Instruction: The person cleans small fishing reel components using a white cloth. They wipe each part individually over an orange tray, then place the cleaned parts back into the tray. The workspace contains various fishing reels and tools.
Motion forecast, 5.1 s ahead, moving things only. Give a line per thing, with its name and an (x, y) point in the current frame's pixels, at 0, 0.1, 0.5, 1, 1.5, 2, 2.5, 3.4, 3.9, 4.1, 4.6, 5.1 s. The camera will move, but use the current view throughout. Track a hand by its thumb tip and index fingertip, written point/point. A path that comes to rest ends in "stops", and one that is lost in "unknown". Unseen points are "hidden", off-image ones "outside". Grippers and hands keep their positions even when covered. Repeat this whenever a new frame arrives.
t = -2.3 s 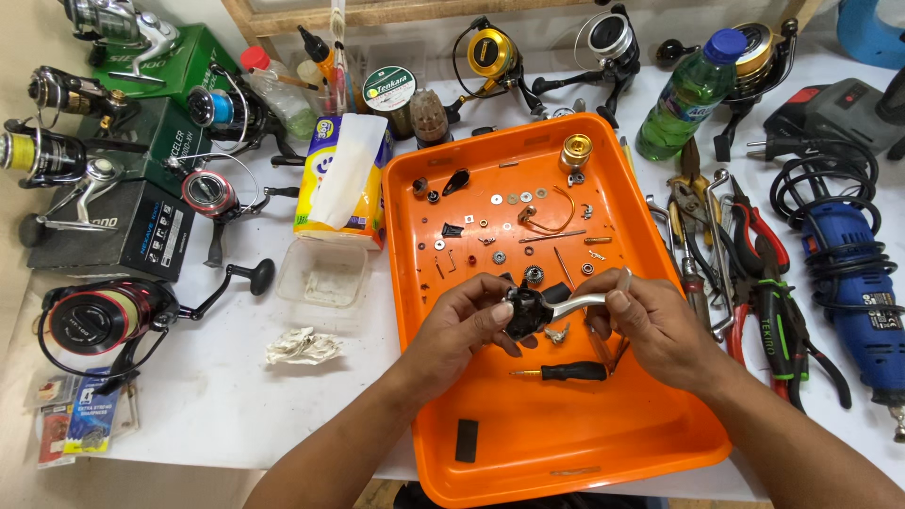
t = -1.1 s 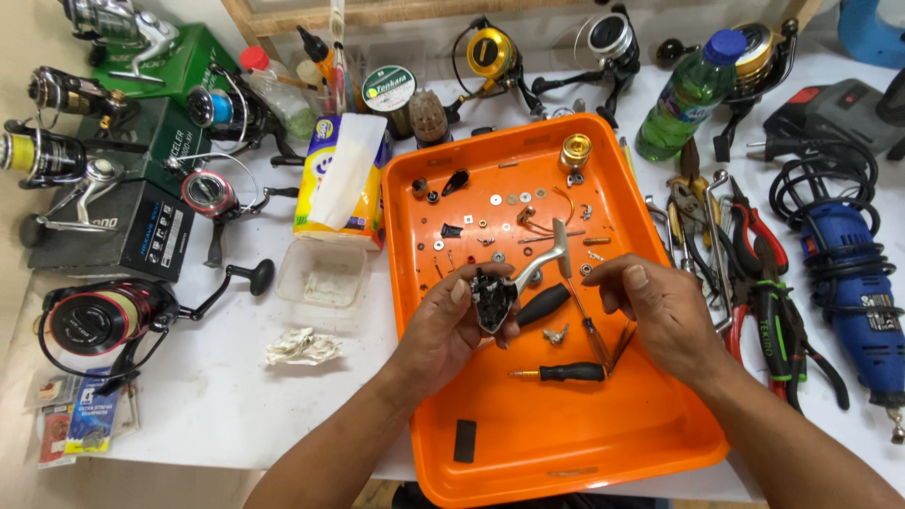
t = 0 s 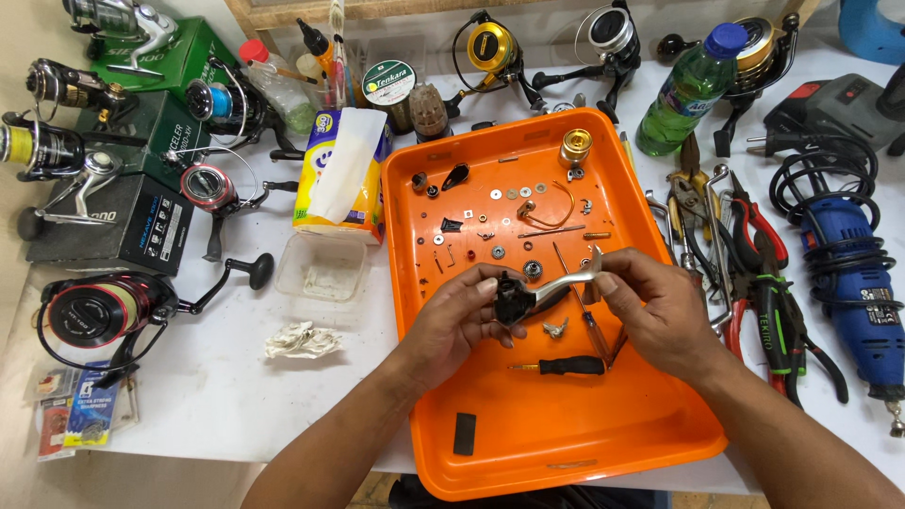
silver and black reel body: (523, 298) (520, 298) (527, 300) (524, 302) (527, 306) (534, 323) (538, 329) (490, 278) (506, 317) (508, 339) (567, 342) (565, 341)
left hand: (487, 286)/(519, 276) (494, 291)/(516, 275) (530, 324)/(531, 274) (527, 323)/(528, 277) (530, 331)/(530, 282) (543, 347)/(549, 299) (549, 358)/(555, 313) (509, 301)/(494, 259) (523, 334)/(520, 295) (526, 357)/(536, 314) (408, 334)/(407, 292) (305, 364)/(294, 318)
right hand: (601, 270)/(579, 268) (599, 273)/(579, 273) (594, 277)/(583, 249) (601, 284)/(596, 254) (599, 283)/(594, 254) (604, 280)/(596, 251) (607, 287)/(598, 255) (563, 306)/(555, 294) (577, 289)/(583, 234) (588, 287)/(569, 258) (625, 278)/(650, 332) (615, 304)/(638, 278)

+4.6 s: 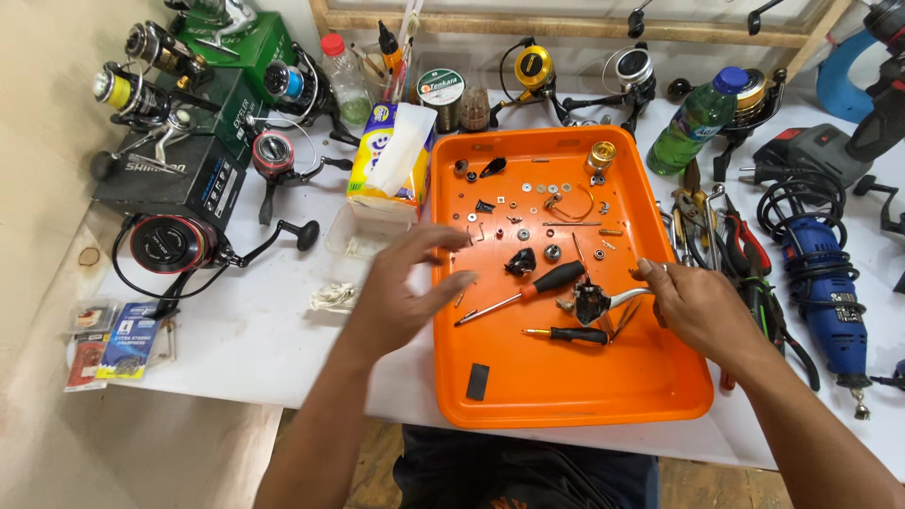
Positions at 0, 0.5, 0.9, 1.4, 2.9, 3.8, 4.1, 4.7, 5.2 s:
crumpled white cloth: (334, 297) (344, 304) (349, 288) (462, 265) (570, 254) (583, 241) (552, 266) (568, 251) (577, 252)
left hand: (468, 273)/(468, 241) (343, 318)/(340, 274) (341, 307)/(348, 265) (471, 273)/(469, 239) (573, 270)/(568, 222) (564, 245)/(570, 223) (556, 250)/(558, 242) (562, 260)/(567, 249) (571, 263)/(574, 248)
right hand: (641, 259)/(658, 311) (630, 284)/(649, 267) (621, 292)/(644, 268) (582, 287)/(592, 245) (587, 249)/(584, 245) (587, 247)/(590, 234) (573, 261)/(560, 252) (582, 256)/(578, 240) (580, 247)/(591, 270)

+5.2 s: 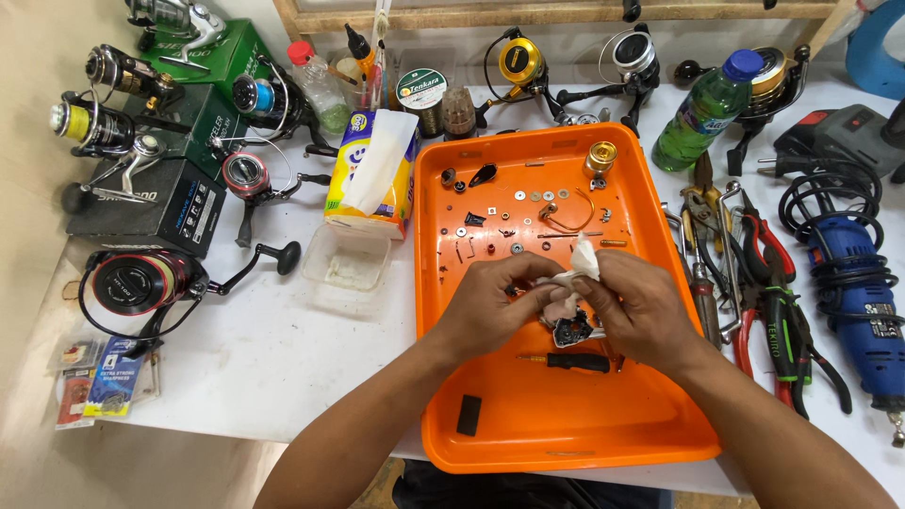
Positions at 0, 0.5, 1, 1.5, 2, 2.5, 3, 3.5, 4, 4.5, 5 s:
crumpled white cloth: (568, 279) (570, 278) (559, 246) (558, 260) (562, 270) (576, 274) (551, 268) (556, 244) (568, 269) (554, 276) (547, 282)
left hand: (561, 291)/(565, 274) (550, 288)/(556, 264) (537, 267)/(538, 255) (535, 264)/(526, 245) (537, 265)/(534, 230) (560, 310)/(546, 286) (554, 288)/(546, 258) (511, 249)/(501, 217) (550, 284)/(560, 232) (548, 277)/(557, 244) (549, 280)/(548, 266)
right hand: (571, 274)/(586, 298) (583, 269)/(576, 268) (602, 249)/(602, 253) (570, 265)/(564, 266) (604, 257)/(591, 268) (608, 246)/(599, 245) (565, 304)/(565, 276) (610, 249)/(614, 231) (613, 253)/(614, 192) (590, 264)/(580, 249) (561, 286)/(566, 265)

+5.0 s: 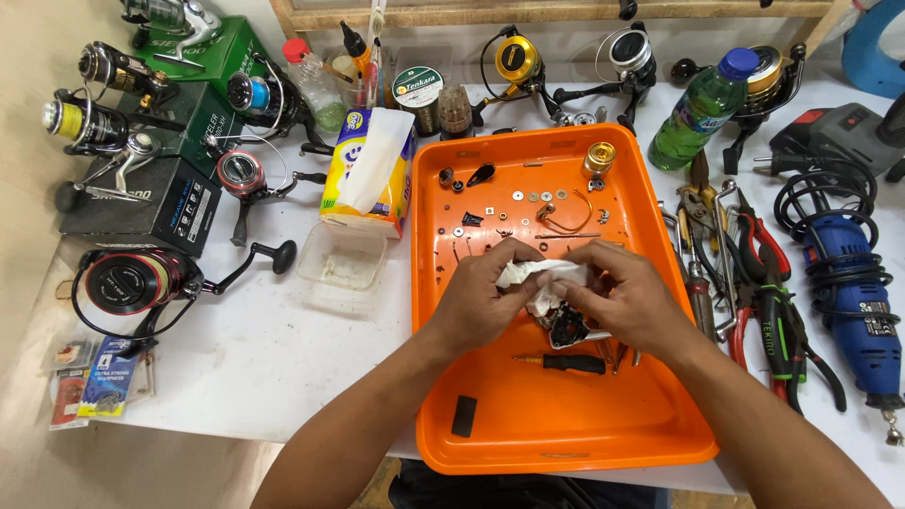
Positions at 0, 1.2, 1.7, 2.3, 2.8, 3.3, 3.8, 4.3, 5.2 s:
crumpled white cloth: (543, 280) (549, 273) (543, 271) (551, 282) (554, 262) (529, 253) (520, 263) (494, 247) (351, 210)
left hand: (544, 278)/(544, 264) (557, 285)/(563, 244) (529, 262)/(537, 243) (559, 298)/(568, 254) (544, 275)/(570, 251) (537, 272)/(544, 256) (518, 271)/(542, 214) (485, 266)/(517, 216) (352, 205)/(315, 162)
right hand: (557, 285)/(562, 263) (570, 299)/(552, 273) (576, 299)/(569, 229) (576, 294)/(563, 287) (566, 288)/(555, 263) (577, 271)/(572, 252) (569, 279)/(566, 267) (559, 289)/(558, 280) (466, 273)/(478, 274)

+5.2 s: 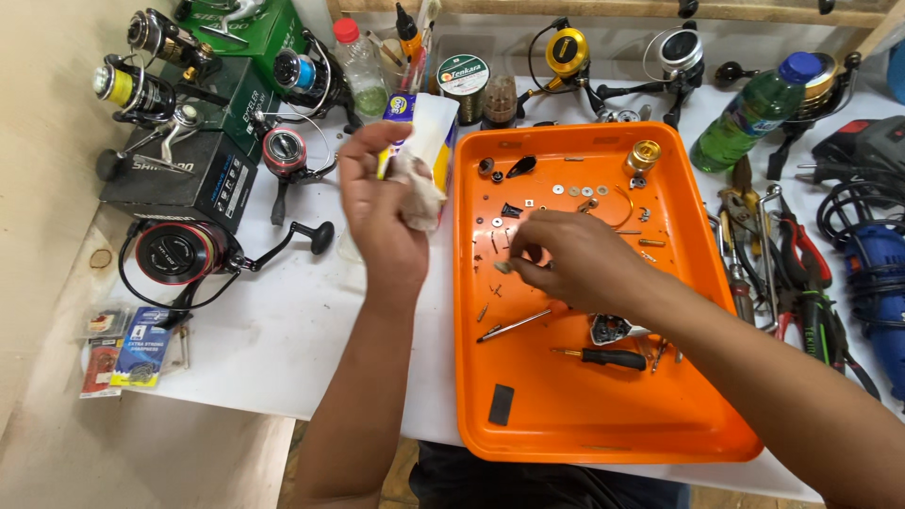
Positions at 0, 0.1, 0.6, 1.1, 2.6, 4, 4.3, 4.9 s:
crumpled white cloth: (414, 189) (387, 195) (407, 198) (549, 233) (597, 272) (387, 324) stops
small torn scrap of cloth: (505, 266) (478, 260) (443, 264) stops
small metal bearing: hidden hidden hidden hidden hidden (640, 268) (638, 264) (619, 270)
left hand: (415, 184)/(384, 138) (368, 169)/(348, 138) (396, 171)/(382, 134) (554, 247)/(563, 191) (588, 264)/(590, 259) (518, 398)/(523, 323) (516, 385)/(514, 317) (608, 264)/(626, 260)
right hand: (516, 261)/(526, 263) (492, 256)/(499, 256) (448, 239)/(445, 237) (568, 263)/(573, 220) (612, 267)/(606, 250) (657, 275)/(652, 255) (638, 267)/(645, 262) (624, 269)/(623, 258)

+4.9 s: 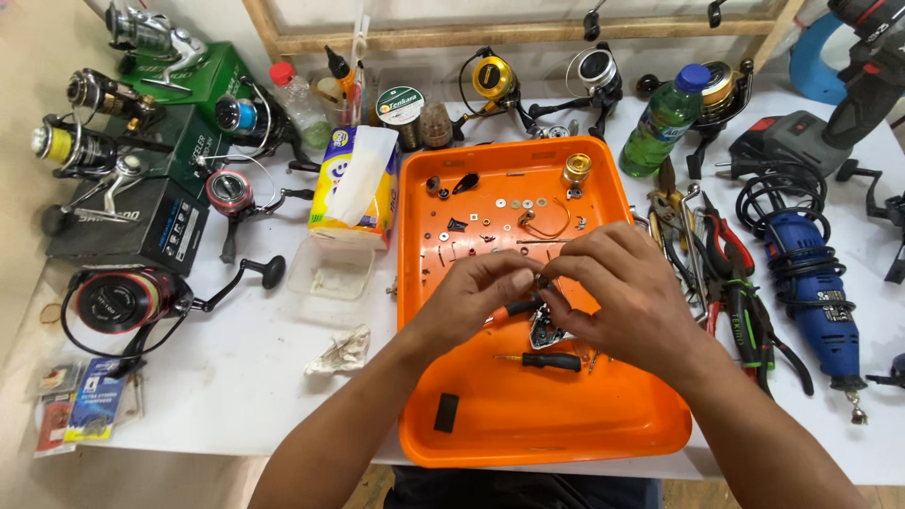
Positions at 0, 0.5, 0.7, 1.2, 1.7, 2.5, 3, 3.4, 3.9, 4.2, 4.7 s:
crumpled white cloth: (339, 352) (339, 352) (339, 352) (339, 352) (339, 352) (339, 352) (339, 352) (339, 352) (368, 339) (388, 330) (537, 275)
small metal bearing: (540, 280) (542, 293) (530, 293) (502, 278) (500, 278) (495, 277) (496, 272) (475, 257) (243, 202) (336, 222) (525, 296)
left hand: (532, 274)/(550, 269) (531, 294)/(540, 284) (528, 300)/(528, 290) (502, 282)/(505, 274) (510, 287)/(518, 279) (503, 292)/(511, 284) (492, 276)/(495, 270) (479, 261)/(472, 250) (243, 208)/(233, 206) (346, 238)/(326, 224) (522, 305)/(519, 286)
right hand: (545, 279)/(540, 269) (542, 292)/(539, 286) (534, 296)/(530, 288) (551, 310)/(546, 257) (543, 328)/(528, 258) (621, 296)/(566, 273) (523, 319)/(517, 308) (493, 335)/(491, 324) (355, 357)/(345, 353) (419, 326)/(402, 320) (555, 263)/(549, 253)

